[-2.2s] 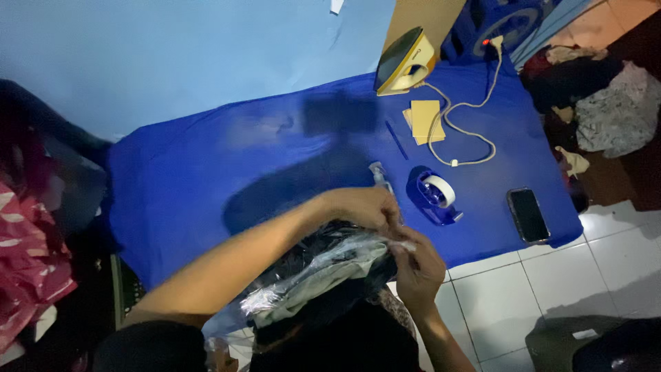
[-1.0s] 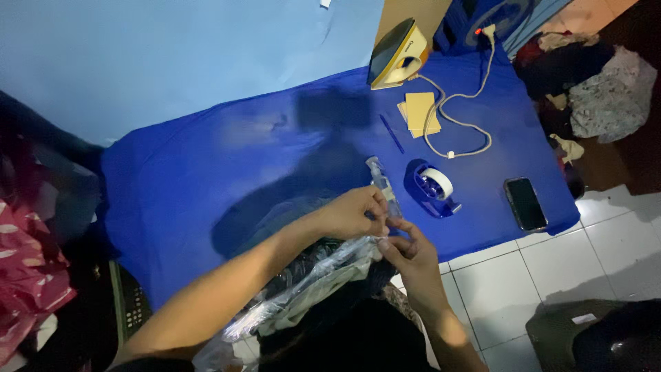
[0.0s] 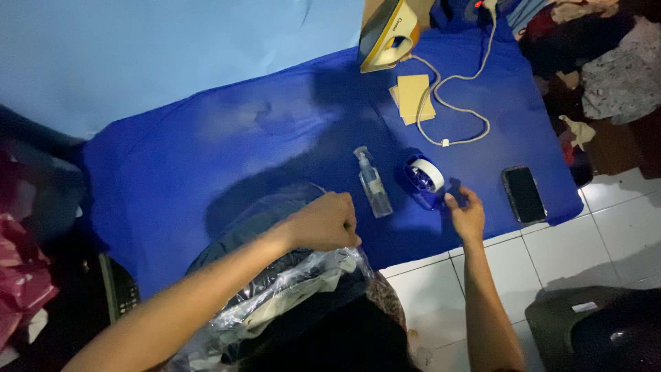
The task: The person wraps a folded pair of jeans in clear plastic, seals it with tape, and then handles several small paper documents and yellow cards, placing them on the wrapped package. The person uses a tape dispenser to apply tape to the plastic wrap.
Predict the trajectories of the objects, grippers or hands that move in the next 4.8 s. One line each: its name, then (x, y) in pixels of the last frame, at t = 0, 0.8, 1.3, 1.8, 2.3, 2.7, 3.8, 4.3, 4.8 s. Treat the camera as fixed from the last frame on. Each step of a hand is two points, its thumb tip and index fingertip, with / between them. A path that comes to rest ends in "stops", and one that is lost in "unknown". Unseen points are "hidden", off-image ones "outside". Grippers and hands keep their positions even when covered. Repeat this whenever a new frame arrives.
short piece of clear tape: hidden (455, 212) (422, 222) (366, 262) hidden hidden hidden hidden hidden
short piece of clear tape: hidden hidden hidden hidden hidden hidden (458, 211) (358, 234) hidden
left hand: (357, 243)/(339, 238) (357, 247)/(337, 246) (362, 251)/(348, 248) (360, 250)/(345, 248) (364, 251)/(352, 249) (361, 249)/(346, 241) (356, 257)/(350, 247) (355, 251)/(346, 241) (349, 204)/(362, 206)
right hand: (445, 194)/(458, 187) (456, 211)/(454, 215) (422, 229)/(426, 227) (363, 275)/(375, 262) (352, 252)/(344, 230) (445, 192)/(456, 188) (465, 206)/(475, 208) (357, 257)/(368, 242) (355, 253)/(360, 222)

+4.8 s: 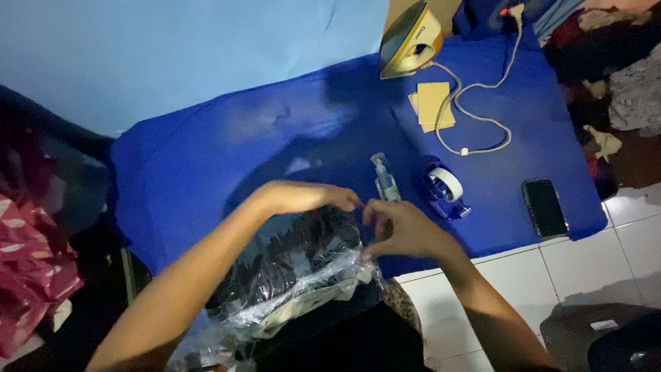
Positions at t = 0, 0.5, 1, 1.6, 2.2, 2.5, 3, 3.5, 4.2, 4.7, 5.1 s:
folded clothes in clear plastic wrap: (294, 274) (285, 283) (289, 264) (284, 260) (288, 256) (285, 256) (284, 255) (271, 255) (282, 252) (288, 249) (295, 246)
left hand: (360, 211)/(373, 212) (164, 331)/(151, 307) (204, 290)/(216, 295) (330, 245)/(361, 228) (331, 219)/(334, 226) (345, 233)/(330, 227) (319, 237)/(317, 237) (315, 230)/(309, 231) (312, 234)/(309, 221) (311, 226)/(305, 232) (306, 229)/(300, 230)
right hand: (365, 259)/(370, 228) (366, 222)/(367, 204) (324, 225)/(310, 204) (353, 266)/(352, 223) (333, 252)/(336, 235) (323, 257)/(335, 246) (330, 227)/(327, 228) (307, 258)/(307, 229) (322, 241)/(328, 235) (318, 235)/(339, 208) (452, 191)/(465, 182)

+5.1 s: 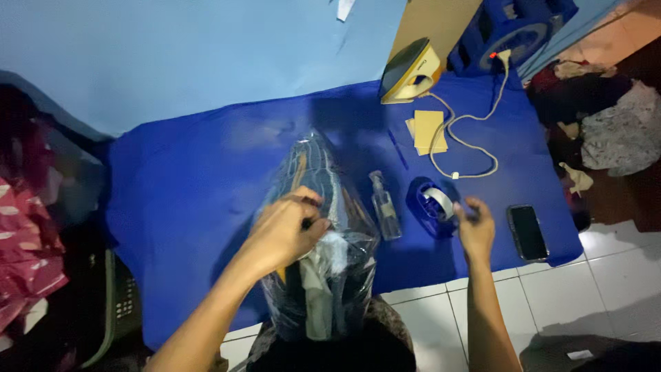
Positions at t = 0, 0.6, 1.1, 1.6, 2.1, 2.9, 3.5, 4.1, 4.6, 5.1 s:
folded clothes in clear plastic wrap: (315, 240) (325, 238) (321, 240) (310, 245) (305, 244) (317, 237) (320, 236) (313, 255) (303, 249) (302, 241)
short piece of clear tape: hidden (456, 236) (458, 235) (355, 222) (339, 224) hidden hidden hidden hidden hidden
short piece of clear tape: hidden hidden hidden hidden hidden hidden (456, 234) (480, 220) (312, 221) (311, 214)
left hand: (325, 226)/(317, 227) (330, 227)/(318, 232) (331, 225)/(321, 229) (331, 223)/(321, 221) (327, 222)/(319, 219) (327, 220)/(320, 219) (326, 223)/(314, 227) (328, 228)/(317, 227) (329, 219)/(337, 217) (313, 215)/(315, 211)
right hand: (448, 204)/(460, 198) (477, 233)/(468, 239) (462, 236)/(466, 239) (363, 235)/(379, 226) (335, 248)/(354, 218) (449, 214)/(459, 211) (490, 235)/(469, 245) (479, 209)/(488, 217) (318, 240)/(328, 217) (316, 233)/(317, 206)

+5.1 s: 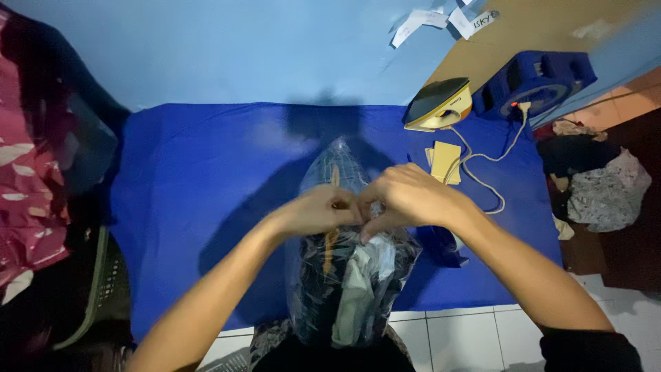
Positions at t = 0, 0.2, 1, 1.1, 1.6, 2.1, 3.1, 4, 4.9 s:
folded clothes in clear plastic wrap: (349, 248) (350, 251) (340, 250) (347, 264) (312, 281) (341, 289) stops
long strip of clear tape: hidden hidden hidden hidden hidden (461, 256) (507, 329) (540, 314) (369, 287)
left hand: (358, 224)/(357, 220) (354, 216)/(351, 213) (278, 218)/(314, 218) (280, 243)/(323, 236) (300, 288)/(308, 296) (474, 254)/(484, 246) (457, 244)/(454, 243) (511, 239)/(511, 225) (243, 270)/(225, 277)
right hand: (366, 243)/(368, 216) (370, 242)/(362, 203) (383, 227)/(374, 229) (376, 218)/(366, 223) (351, 203)/(343, 206) (457, 255)/(461, 249) outside outside (481, 301)/(486, 301)

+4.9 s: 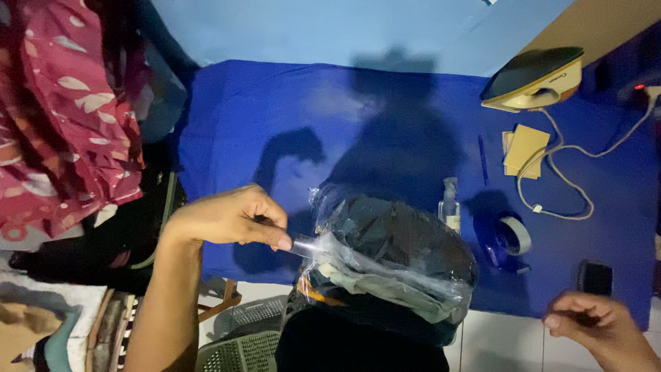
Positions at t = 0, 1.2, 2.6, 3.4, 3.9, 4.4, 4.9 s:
folded clothes in clear plastic wrap: (384, 267) (384, 267) (384, 267) (389, 267) (396, 269) (386, 273) (351, 257)
long strip of clear tape: (413, 281) (420, 286) (382, 269) (386, 272) hidden hidden hidden
left hand: (286, 247)/(270, 249) (310, 234)/(301, 237) (312, 235)/(304, 240) (316, 230)/(303, 252) (318, 243)/(308, 257) (352, 256)/(356, 274) (310, 234)/(321, 244)
right hand: (541, 318)/(548, 319) (549, 340)/(560, 343) (462, 276)/(463, 274) (400, 277)/(385, 184) (416, 274)/(399, 182) (419, 199)/(406, 177) (413, 215)/(413, 198)

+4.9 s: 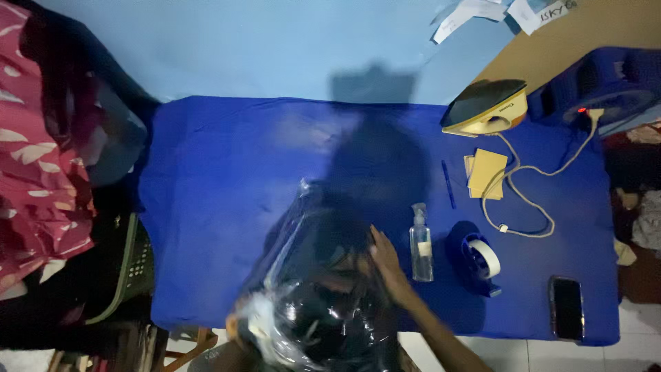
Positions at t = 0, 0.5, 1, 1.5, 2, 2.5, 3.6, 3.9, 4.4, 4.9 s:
folded clothes in clear plastic wrap: (320, 295) (308, 309) (326, 325) (327, 324) (315, 328) (312, 326) (313, 313) (308, 305) (316, 308) (317, 305)
short piece of clear tape: hidden hidden (495, 293) (499, 295) (512, 310) (443, 334) (423, 291) hidden hidden hidden
left hand: (275, 275)/(289, 283) (314, 251)/(328, 239) (362, 304)/(379, 249) (414, 291)/(410, 284) (413, 305)/(410, 304) (429, 316)/(425, 321) (429, 297)/(430, 287) (363, 247)/(363, 242) (231, 265)/(238, 282) (246, 271)/(256, 273)
right hand: (375, 251)/(376, 230) (344, 353)/(383, 299) (485, 296)/(500, 294) (514, 295)/(507, 296) (506, 301)/(509, 302) (446, 340)/(460, 345) (422, 308)/(422, 292) (404, 306)/(404, 294) (402, 298)/(400, 280) (399, 314)/(385, 281)

